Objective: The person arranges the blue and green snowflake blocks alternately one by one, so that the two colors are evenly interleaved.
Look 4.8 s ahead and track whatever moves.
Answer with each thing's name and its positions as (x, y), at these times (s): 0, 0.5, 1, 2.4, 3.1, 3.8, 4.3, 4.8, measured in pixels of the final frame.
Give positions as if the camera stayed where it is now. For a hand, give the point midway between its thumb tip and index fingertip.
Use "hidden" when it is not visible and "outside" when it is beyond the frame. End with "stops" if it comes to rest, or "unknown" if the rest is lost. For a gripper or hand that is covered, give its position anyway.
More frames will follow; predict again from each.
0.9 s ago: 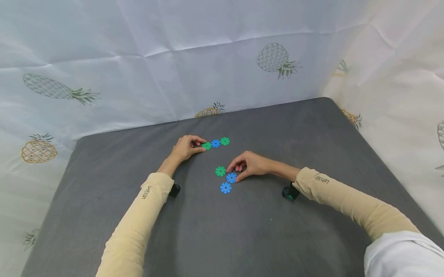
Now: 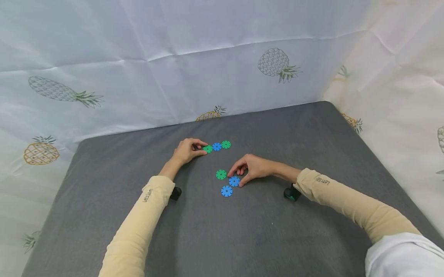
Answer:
blue snowflake block: (234, 182) (235, 179) (237, 173) (239, 154) (238, 143) stops
right hand: (233, 184) (235, 180) (236, 174) (239, 154) (238, 143) (236, 140) stops

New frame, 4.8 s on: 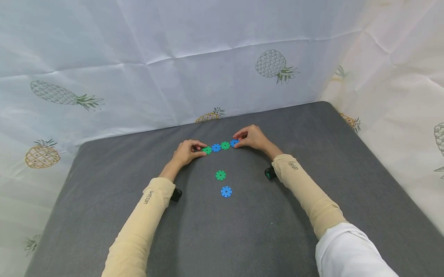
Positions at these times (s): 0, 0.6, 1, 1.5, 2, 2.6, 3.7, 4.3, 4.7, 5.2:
right hand: (234, 143) (234, 143) (235, 142) (236, 140) (239, 137) (236, 146) (234, 164) (227, 174) (224, 174) (219, 176)

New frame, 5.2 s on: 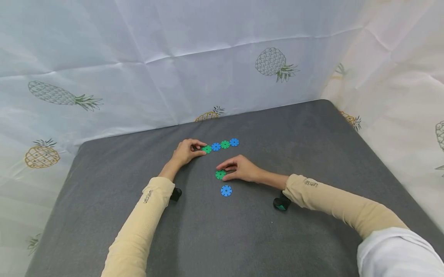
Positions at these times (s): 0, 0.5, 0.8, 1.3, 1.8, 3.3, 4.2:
green snowflake block: (221, 175) (221, 175) (221, 175) (221, 174) (222, 175) (233, 161) (246, 151)
right hand: (219, 176) (219, 175) (219, 175) (219, 176) (220, 177) (233, 162) (246, 151)

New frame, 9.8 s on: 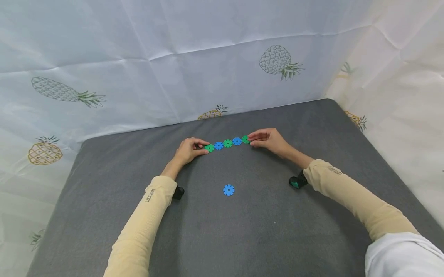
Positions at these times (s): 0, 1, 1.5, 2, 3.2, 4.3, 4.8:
blue snowflake block: (228, 190) (228, 190) (228, 190) (228, 190) (228, 189) (242, 163) (253, 147)
right hand: (251, 141) (240, 165) (234, 178) (229, 188) (226, 191) (243, 164) (254, 148)

